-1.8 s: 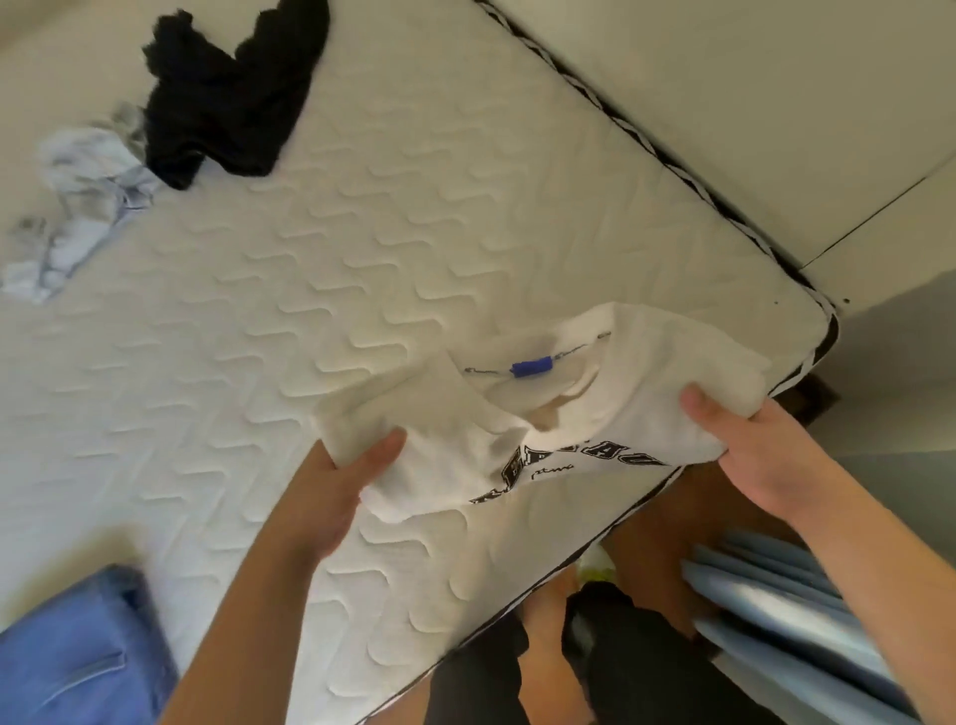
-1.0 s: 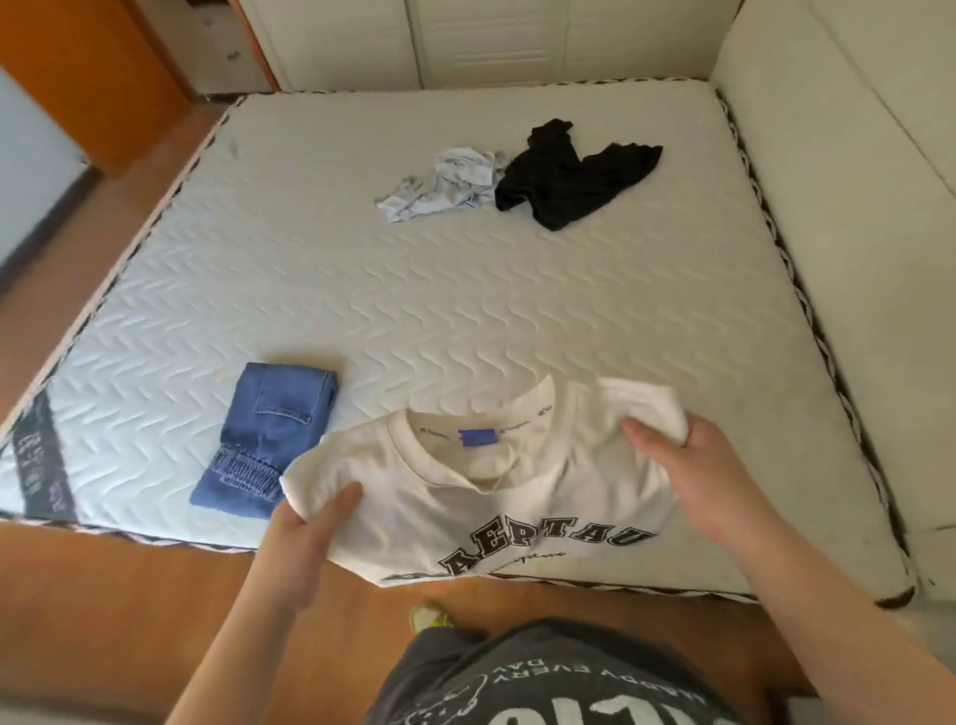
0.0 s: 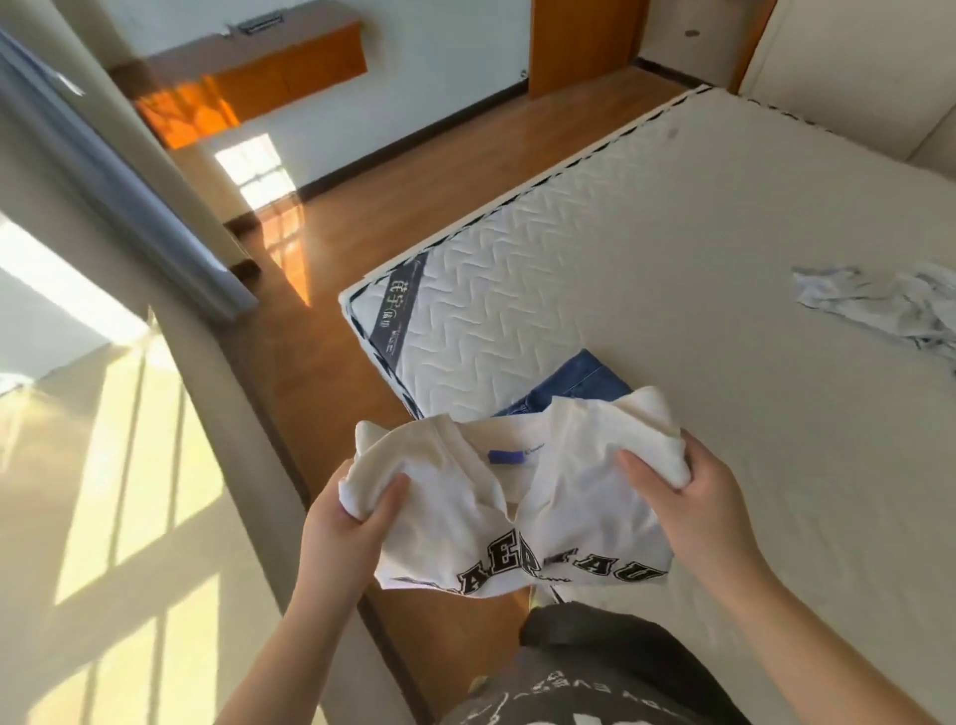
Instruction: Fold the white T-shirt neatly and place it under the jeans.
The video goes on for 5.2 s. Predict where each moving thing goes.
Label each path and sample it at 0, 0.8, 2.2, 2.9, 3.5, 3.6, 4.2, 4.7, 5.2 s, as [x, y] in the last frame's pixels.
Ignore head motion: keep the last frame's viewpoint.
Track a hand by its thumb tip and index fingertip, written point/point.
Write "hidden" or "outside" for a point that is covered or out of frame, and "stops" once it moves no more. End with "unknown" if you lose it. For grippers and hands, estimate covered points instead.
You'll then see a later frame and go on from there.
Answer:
white T-shirt with black lettering: [515, 508] [268, 399] [201, 149] [289, 83] [361, 118] [368, 130] [391, 150] [401, 203] [432, 276]
left hand: [401, 480]/[397, 468] [163, 428]/[162, 419] [153, 147]/[146, 136] [281, 67]/[288, 55] [384, 102]/[393, 85] [399, 116]/[404, 97] [439, 145]/[449, 146] [444, 199]/[449, 196] [483, 272]/[494, 279]
right hand: [617, 453]/[629, 451] [325, 328]/[330, 326] [239, 128]/[245, 134] [319, 98]/[317, 99] [374, 161]/[370, 154] [374, 172]/[370, 172] [360, 189]/[362, 184] [375, 229]/[374, 230] [411, 312]/[413, 304]

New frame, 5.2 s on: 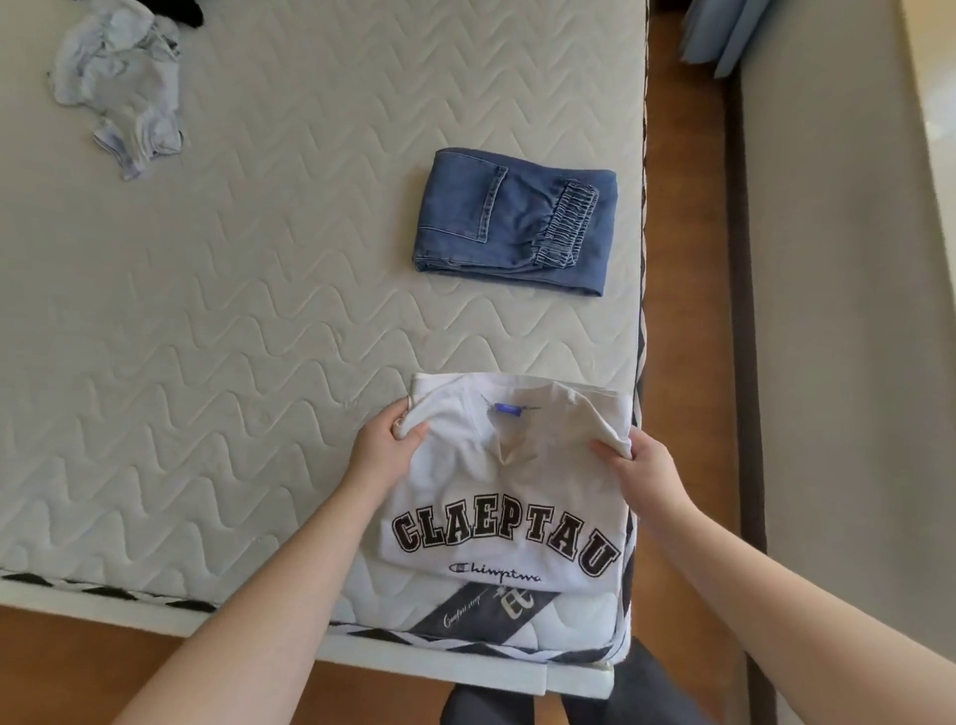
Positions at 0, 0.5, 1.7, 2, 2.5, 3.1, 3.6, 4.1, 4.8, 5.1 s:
white T-shirt with black lettering: [511, 481] [508, 443] [505, 421] [503, 421] [504, 418] [504, 418] [502, 417] [502, 427] stops
left hand: [426, 429]/[421, 410] [434, 345]/[428, 346] [461, 321]/[459, 308] [462, 321]/[459, 302] [487, 399]/[472, 362] [473, 469]/[469, 434] [388, 473]/[371, 459] [392, 483]/[388, 484] [415, 368]/[400, 352] [422, 338]/[415, 326]
right hand: [594, 443]/[591, 439] [597, 375]/[600, 380] [572, 334]/[579, 326] [579, 332]/[584, 314] [524, 397]/[544, 360] [496, 482]/[508, 446] [587, 506]/[616, 501] [593, 512]/[614, 528] [601, 401]/[628, 387] [615, 360]/[627, 350]

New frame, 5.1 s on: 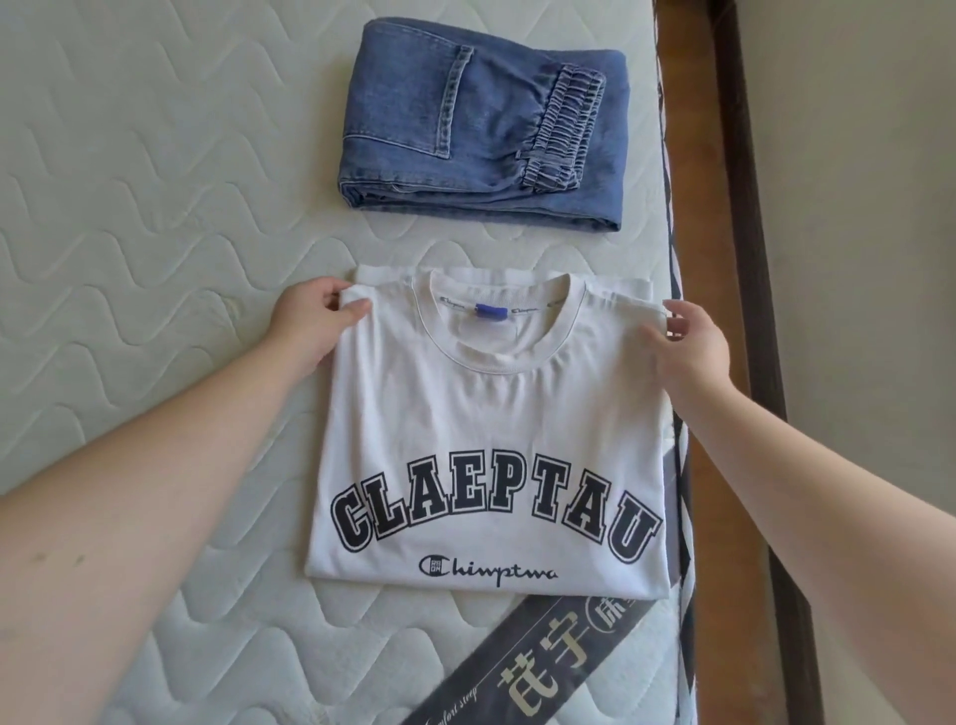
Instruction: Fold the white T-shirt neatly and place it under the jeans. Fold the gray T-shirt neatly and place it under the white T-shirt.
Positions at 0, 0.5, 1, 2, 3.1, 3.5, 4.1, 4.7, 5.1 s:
left hand: [365, 304]/[353, 288] [363, 295]/[364, 280] [417, 284]/[410, 273] [466, 496]/[442, 443] unknown
right hand: [648, 319]/[660, 303] [638, 298]/[637, 291] [585, 281]/[596, 281] [518, 495]/[542, 443] unknown

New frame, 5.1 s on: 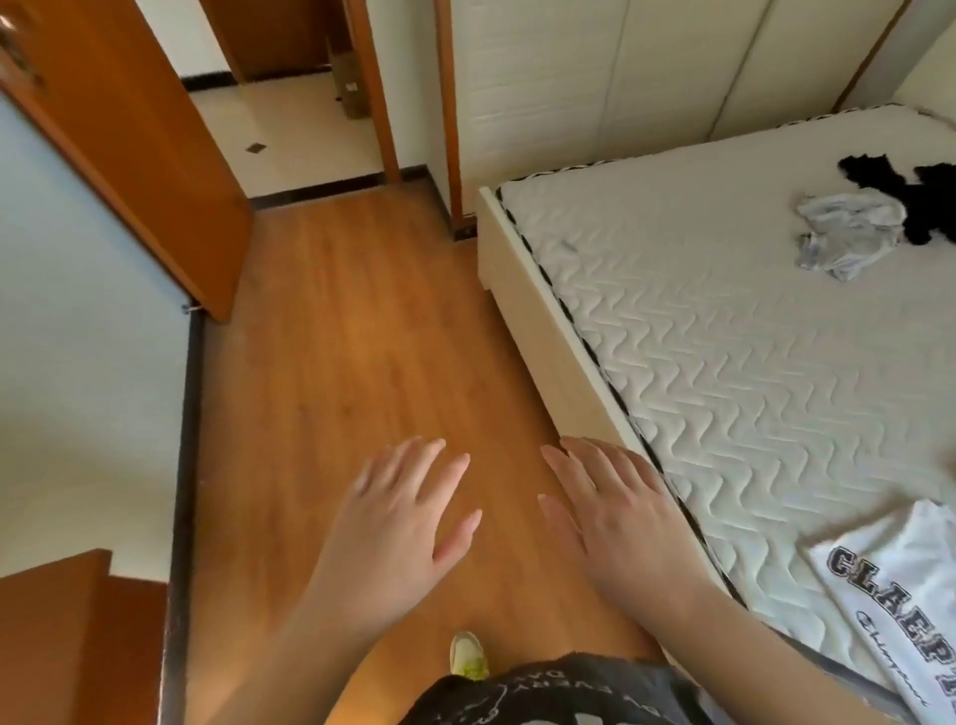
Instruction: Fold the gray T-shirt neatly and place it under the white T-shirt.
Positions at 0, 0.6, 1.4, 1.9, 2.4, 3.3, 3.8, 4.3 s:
left hand: [473, 510]/[456, 465] [349, 377]/[334, 356] [308, 189]/[295, 176] [287, 114]/[283, 101] [363, 58]/[364, 55] [439, 8]/[450, 5] outside/[515, 4] outside
right hand: [548, 493]/[553, 453] [405, 347]/[415, 335] [332, 172]/[338, 170] [312, 104]/[325, 106] [387, 55]/[397, 55] [456, 17]/[470, 19] [507, 17]/[522, 21] [594, 11]/[606, 20]

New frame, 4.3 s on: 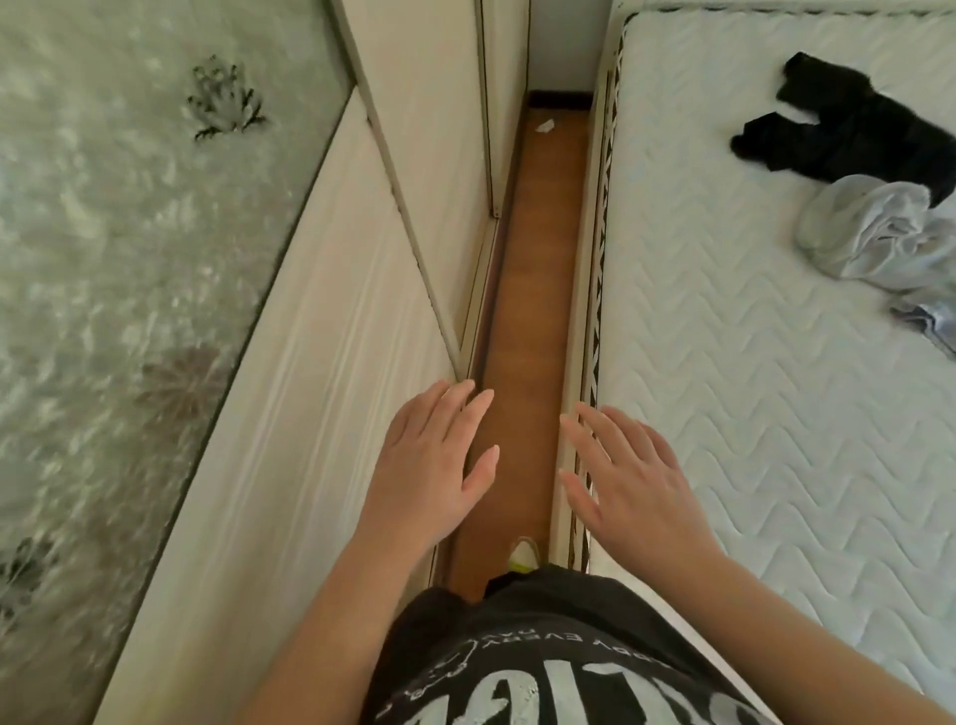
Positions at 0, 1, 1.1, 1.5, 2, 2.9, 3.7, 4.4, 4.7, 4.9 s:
gray T-shirt with plaid trim: [881, 239] [881, 239] [881, 239] [881, 239] [881, 239] [881, 239] [878, 229] [826, 238] [828, 230] [823, 244]
left hand: [493, 443]/[483, 394] [729, 187]/[752, 181] [736, 181]/[758, 179] [806, 174]/[832, 171] [800, 119]/[834, 111] [794, 196]/[814, 206] [760, 230]/[772, 236] [683, 249]/[690, 263] [727, 232]/[739, 240] [771, 218]/[809, 219]
right hand: [567, 469]/[571, 425] [747, 220]/[783, 209] [766, 214]/[808, 204] [841, 208]/[886, 204] [855, 151]/[899, 148] [795, 221]/[826, 224] [769, 270]/[775, 269] [714, 318]/[733, 327] [696, 263]/[679, 262] [701, 261]/[691, 266]

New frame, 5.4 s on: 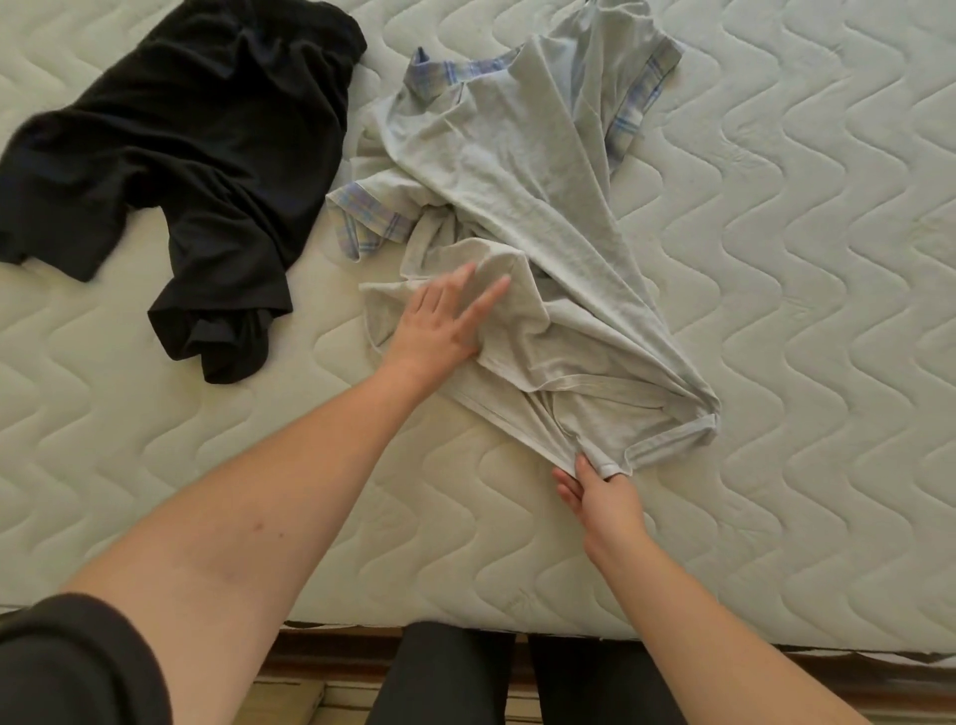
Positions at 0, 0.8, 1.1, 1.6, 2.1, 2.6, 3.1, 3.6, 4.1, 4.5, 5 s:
gray T-shirt with plaid trim: [523, 254] [560, 263] [595, 338] [710, 356] outside outside hidden [788, 63] [647, 323] [626, 351] [625, 354]
left hand: [468, 336]/[492, 280] [457, 359]/[468, 341] [424, 413]/[421, 402] outside/[27, 327] unknown
right hand: [577, 459]/[576, 449] [723, 490]/[712, 516] [907, 554]/[892, 557] outside unknown

